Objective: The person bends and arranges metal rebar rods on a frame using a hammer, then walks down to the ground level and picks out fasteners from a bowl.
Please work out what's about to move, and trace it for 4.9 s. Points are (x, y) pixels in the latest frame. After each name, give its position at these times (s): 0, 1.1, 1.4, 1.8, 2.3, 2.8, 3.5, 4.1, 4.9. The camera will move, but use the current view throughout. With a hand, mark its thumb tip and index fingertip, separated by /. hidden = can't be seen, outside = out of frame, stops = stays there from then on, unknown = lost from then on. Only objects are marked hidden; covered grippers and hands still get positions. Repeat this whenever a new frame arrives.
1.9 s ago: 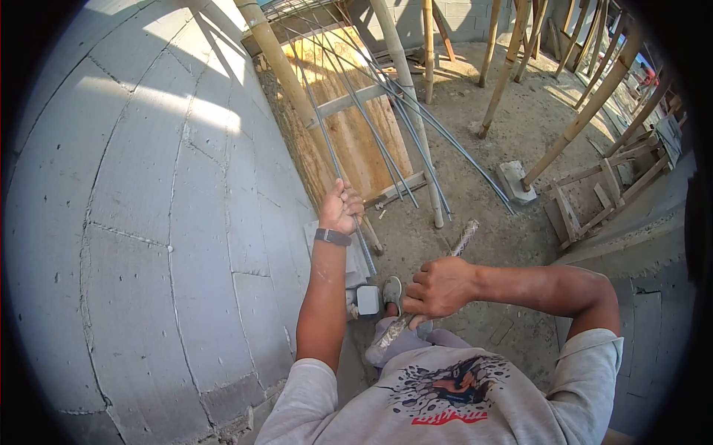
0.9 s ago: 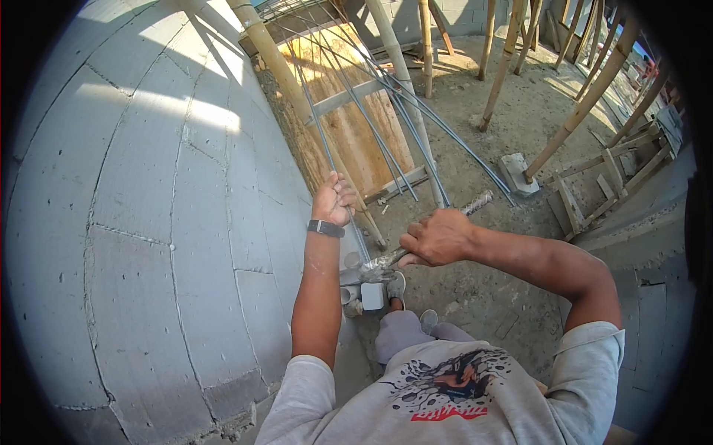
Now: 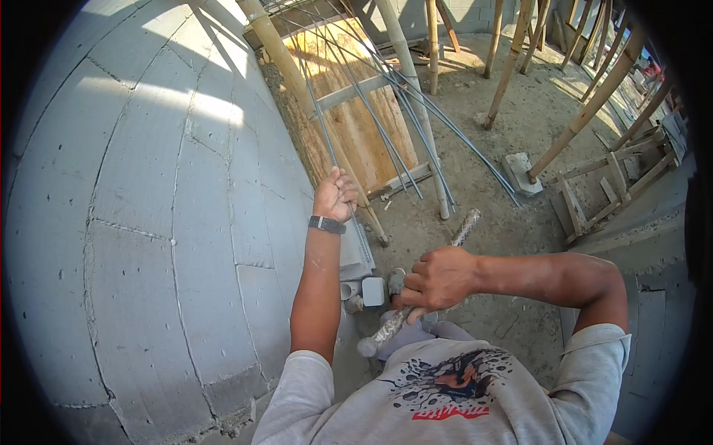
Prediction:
claw hammer: (423, 284) (423, 283) (412, 237) (409, 256) (420, 283) (411, 253) (421, 268) (417, 294) (409, 271)
right hand: (414, 320)/(418, 292) (413, 317)/(416, 290) (405, 264)/(417, 243) (404, 278)/(414, 254) (418, 318)/(416, 291) (412, 285)/(419, 259) (418, 315)/(418, 287) (414, 318)/(418, 289) (407, 308)/(406, 279)

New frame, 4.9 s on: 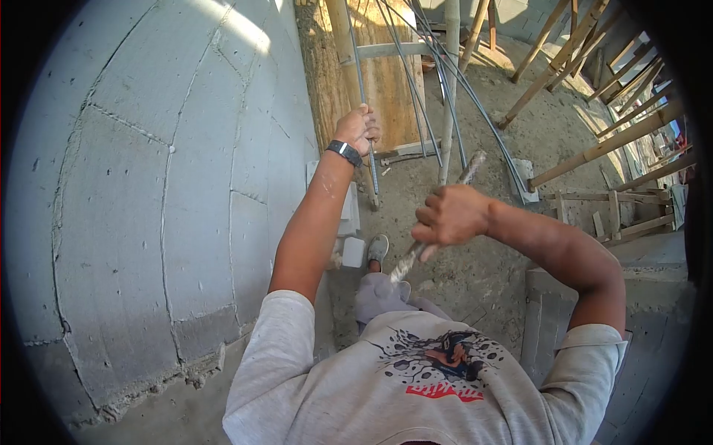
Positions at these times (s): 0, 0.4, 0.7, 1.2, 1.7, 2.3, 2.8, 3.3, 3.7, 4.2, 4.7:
claw hammer: (430, 230) (437, 183) (434, 223) (422, 210) (416, 263) (436, 168) (430, 201) (434, 154) (441, 136) (434, 177) (427, 176)
steel rebar rod: (360, 80) (360, 79) (361, 80) (359, 79) (358, 78) (358, 72) (366, 69) (368, 68) (361, 70) (362, 66) (363, 63)
right hand: (420, 267)/(424, 237) (421, 268)/(430, 241) (428, 249)/(432, 221) (410, 227)/(428, 205) (416, 282)/(419, 248) (427, 188)/(443, 167) (424, 221)/(435, 192) (418, 185)/(432, 164) (428, 157)/(445, 143) (426, 196)/(440, 177) (417, 185)/(431, 168)

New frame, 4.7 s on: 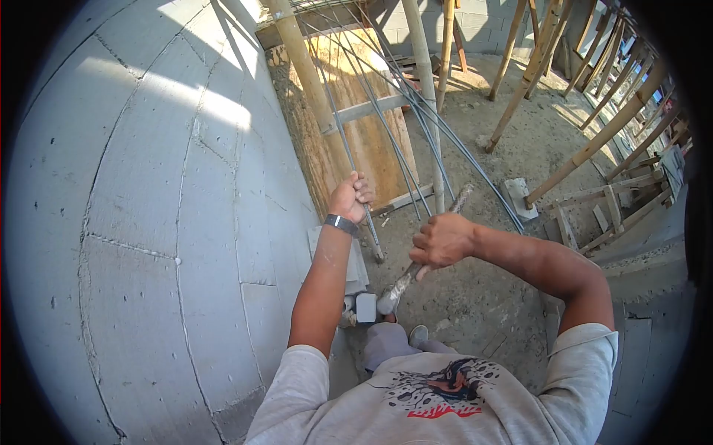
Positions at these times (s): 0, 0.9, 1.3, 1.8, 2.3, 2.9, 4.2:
claw hammer: (423, 254) (429, 229) (416, 244) (420, 204) (420, 217) (437, 265) (534, 183)
steel rebar rod: (344, 139) (329, 135) (333, 134) (338, 131) (333, 128) (342, 133) (366, 91)
left hand: (354, 170)/(360, 175) (353, 167)/(358, 171) (355, 162)/(360, 167) (360, 161)/(364, 165) (360, 163)/(365, 167) (368, 173)/(379, 178) (387, 164)/(365, 163)
right hand: (416, 265)/(426, 244) (425, 244)/(438, 223) (409, 261)/(421, 237) (413, 221)/(426, 201) (413, 232)/(428, 213) (430, 266)/(446, 268) (527, 179)/(530, 192)

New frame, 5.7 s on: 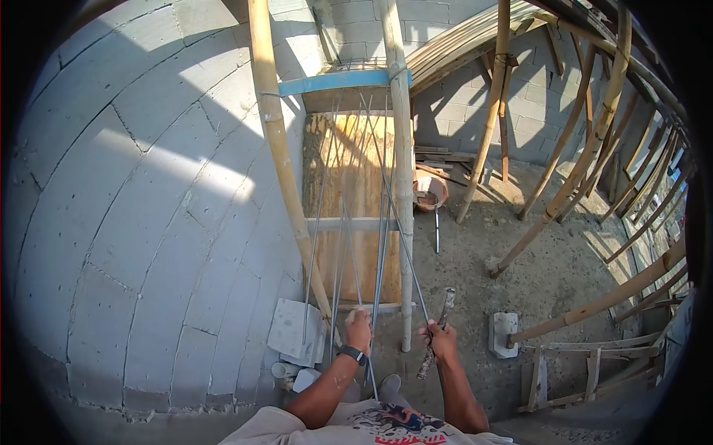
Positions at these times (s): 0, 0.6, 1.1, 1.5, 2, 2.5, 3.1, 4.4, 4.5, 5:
claw hammer: (437, 332) (415, 340) (416, 362) (443, 367) (509, 372) (523, 310) (496, 188) (352, 54) (347, 55) (330, 57)
steel rebar rod: (314, 228) (288, 270) (286, 278) (309, 133) stops
steel rebar rod: (354, 261) (339, 264) (339, 264) (339, 264) hidden hidden hidden hidden hidden hidden
steel rebar rod: (404, 243) (394, 267) (387, 265) (396, 266) stops
left hand: (363, 310)/(369, 316) (284, 311)/(288, 319) (295, 334)/(299, 341) (320, 330)/(317, 325) (456, 322)/(449, 318) (465, 295)/(456, 295) (466, 160)/(460, 160) (365, 75)/(356, 74) stops
right hand: (430, 321)/(429, 326) (409, 329)/(406, 334) (412, 352)/(407, 355) (438, 355)/(434, 358) (503, 365)/(503, 370) (518, 306)/(517, 310) (492, 190)/(496, 194) (348, 56)/(349, 57) (342, 57)/(342, 57) (325, 59)/(331, 58)

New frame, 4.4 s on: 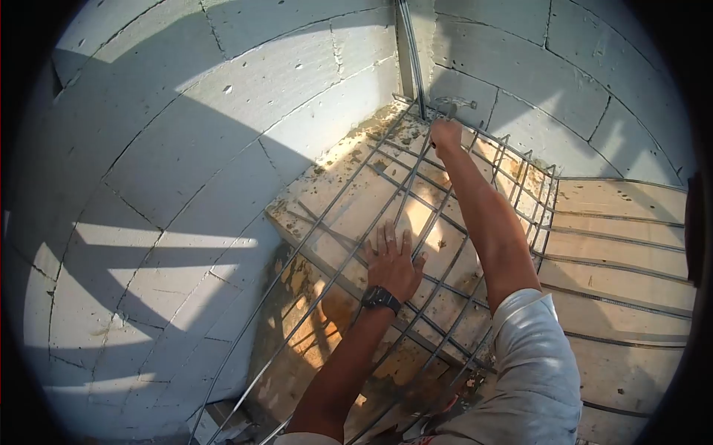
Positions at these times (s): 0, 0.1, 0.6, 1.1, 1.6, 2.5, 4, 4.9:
claw hammer: (449, 119) (439, 107) (394, 99) (451, 87) (523, 318) outside hidden hidden
steel rebar rod: (273, 285) (273, 285) (273, 285) (273, 285) (273, 285) hidden (186, 395) hidden
left hand: (423, 254)/(405, 229) (422, 253)/(405, 229) (415, 253)/(403, 227) (420, 252)/(405, 232) (419, 258)/(402, 237) outside outside outside
right hand: (436, 120)/(435, 125) (425, 107)/(426, 109) (378, 101)/(396, 101) (434, 90)/(464, 94) (501, 310)/(496, 317) outside unknown

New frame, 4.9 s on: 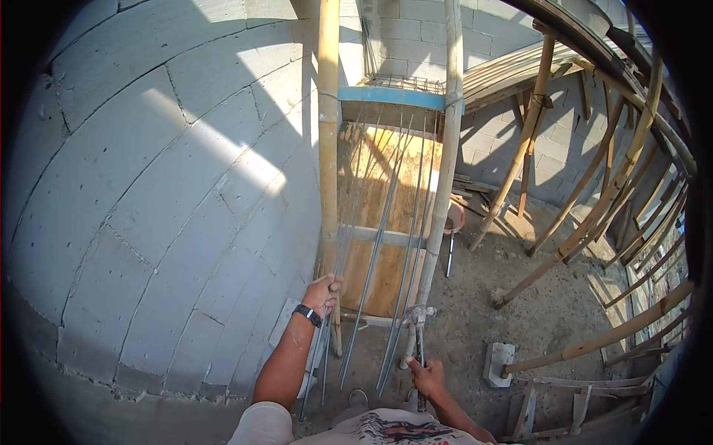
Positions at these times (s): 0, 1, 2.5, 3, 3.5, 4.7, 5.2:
claw hammer: (421, 354) (447, 354) (463, 428) outside outside (402, 415) (366, 417)
steel rebar rod: (375, 250) (395, 252) hidden hidden hidden hidden hidden
steel rebar rod: (410, 261) (410, 261) (409, 287) (403, 269) (404, 257) (380, 253) (368, 262)
steel rebar rod: (340, 256) (358, 248) hidden hidden hidden hidden hidden
left hand: (332, 275)/(340, 280) (394, 265)/(402, 268) (417, 298)/(427, 310) (413, 282)/(422, 288) (420, 278)/(424, 278) (377, 289)/(390, 286) (354, 296)/(367, 293)
right hand: (408, 360)/(415, 372) (437, 363)/(437, 371) (455, 436)/(445, 424) outside outside (373, 429)/(383, 417) (338, 412)/(350, 406)

